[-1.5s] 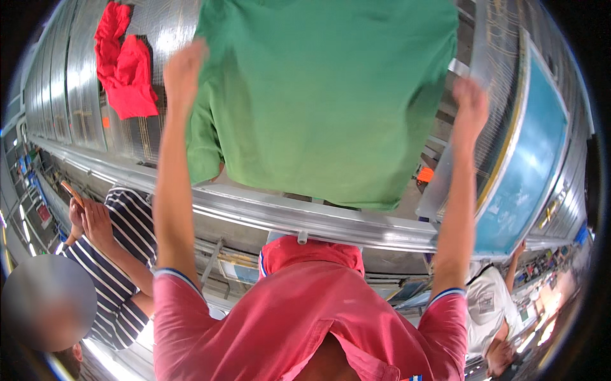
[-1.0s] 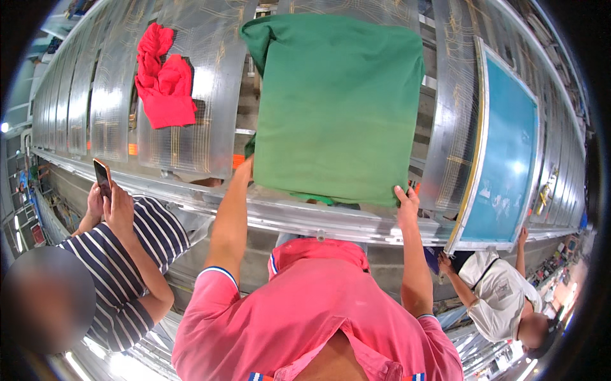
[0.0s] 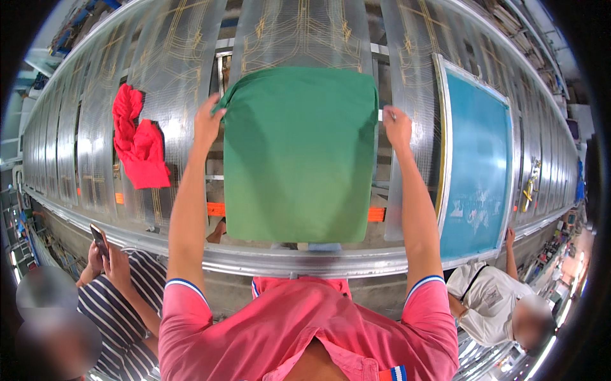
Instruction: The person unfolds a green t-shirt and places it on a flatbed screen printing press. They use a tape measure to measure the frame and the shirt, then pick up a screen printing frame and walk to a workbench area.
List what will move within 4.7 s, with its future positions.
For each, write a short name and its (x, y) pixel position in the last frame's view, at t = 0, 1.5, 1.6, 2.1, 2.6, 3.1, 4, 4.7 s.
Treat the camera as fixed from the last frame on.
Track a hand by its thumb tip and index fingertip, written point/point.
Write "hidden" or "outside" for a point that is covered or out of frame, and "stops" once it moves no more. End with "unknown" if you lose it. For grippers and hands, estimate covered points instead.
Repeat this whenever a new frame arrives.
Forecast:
left hand: (221, 109)/(216, 100) (230, 214)/(230, 215) (229, 213)/(229, 214) (224, 216)/(222, 212) (226, 200)/(236, 198) (225, 199)/(228, 195) (223, 195)/(226, 194) (231, 215)/(229, 212)
right hand: (384, 113)/(386, 110) (366, 226)/(365, 227) (366, 225)/(366, 226) (367, 229)/(370, 224) (371, 212)/(365, 210) (371, 208)/(376, 205) (368, 213)/(371, 209) (368, 223)/(367, 224)

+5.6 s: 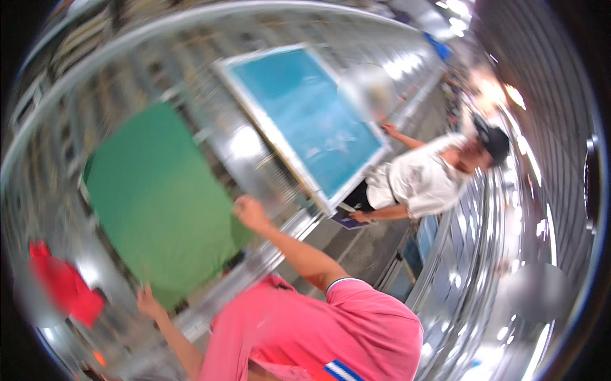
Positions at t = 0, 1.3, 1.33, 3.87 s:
green t-shirt: (160, 202) (176, 174) (175, 174) (186, 210)
left hand: (149, 285)/(148, 284) (145, 257)/(145, 254) (144, 256)/(144, 254) (107, 151)/(104, 140)
right hand: (236, 208)/(238, 202) (264, 224)/(267, 218) (264, 224)/(267, 217) (157, 104)/(158, 95)

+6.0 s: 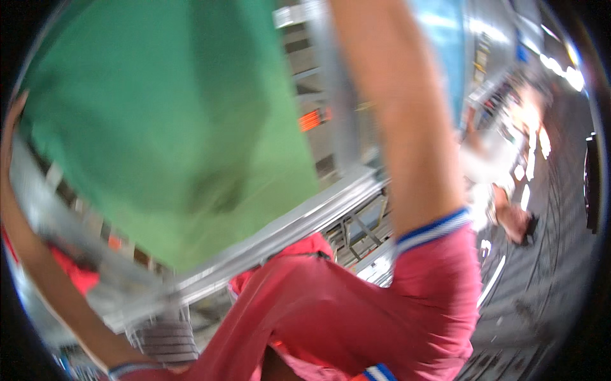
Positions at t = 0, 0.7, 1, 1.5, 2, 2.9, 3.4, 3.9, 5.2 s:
green t-shirt: (167, 114) (284, 96) (476, 273) (420, 346) stops
right hand: outside outside outside (321, 186)/(340, 175) (317, 178)/(336, 165) (312, 176)/(314, 169) (312, 177)/(314, 169) (305, 169)/(309, 163) (309, 175)/(312, 168)

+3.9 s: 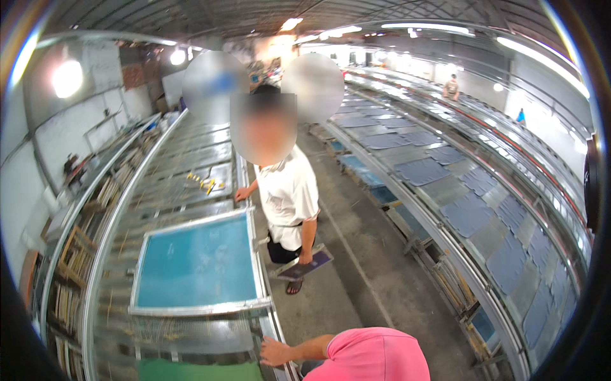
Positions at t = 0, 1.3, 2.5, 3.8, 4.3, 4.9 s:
green t-shirt: (199, 371) (199, 371) (199, 371) outside outside outside
right hand: (264, 362)/(269, 356) (268, 361)/(274, 354) (272, 358)/(275, 354) outside (277, 373)/(281, 370) (257, 351)/(260, 350)

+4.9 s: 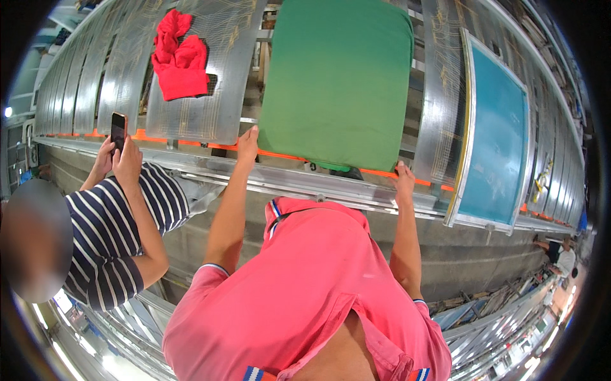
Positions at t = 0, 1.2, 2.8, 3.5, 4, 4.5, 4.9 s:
blue screen printing frame: (493, 138) (493, 138) (493, 138) (493, 138) (493, 138) (493, 138) (474, 134)
left hand: (255, 128)/(256, 127) (255, 122)/(257, 123) (278, 22)/(272, 23) (298, 44)/(290, 33) (360, 154)/(359, 123) (368, 147)/(365, 121) (455, 177)/(439, 173)
right hand: (400, 162)/(396, 162) (398, 154)/(397, 152) (414, 45)/(415, 48) (406, 57)/(412, 51) (396, 182)/(402, 176) (478, 195)/(480, 193) (509, 191)/(512, 195)

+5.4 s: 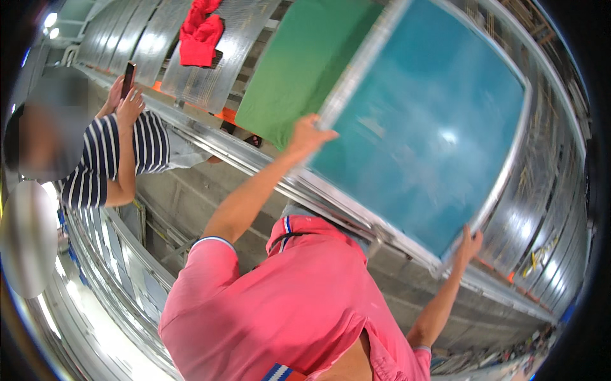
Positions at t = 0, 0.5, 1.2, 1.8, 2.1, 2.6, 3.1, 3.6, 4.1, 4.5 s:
blue screen printing frame: (425, 129) (338, 101) (325, 99) (334, 70) stops
yellow and white tape measure: (537, 259) (537, 259) (537, 259) (537, 259) (537, 259) (537, 259) (535, 256) (535, 269) (526, 287) (522, 260)
left hand: (337, 133)/(325, 126) (246, 103)/(237, 97) (241, 98)/(229, 85) (307, 186)/(304, 172) (302, 162)/(289, 150) (301, 129)/(286, 117) (317, 141)/(309, 132) (336, 138)/(326, 132) (325, 142)/(320, 137) (476, 221)/(479, 214)
right hand: (467, 228)/(470, 230) (400, 172)/(413, 176) (389, 161)/(409, 159) (405, 173)/(414, 169) (496, 221)/(499, 223) (518, 257)/(517, 264) (512, 273)/(511, 278) (528, 314)/(528, 311) (501, 331)/(500, 328) (524, 261)/(525, 256)

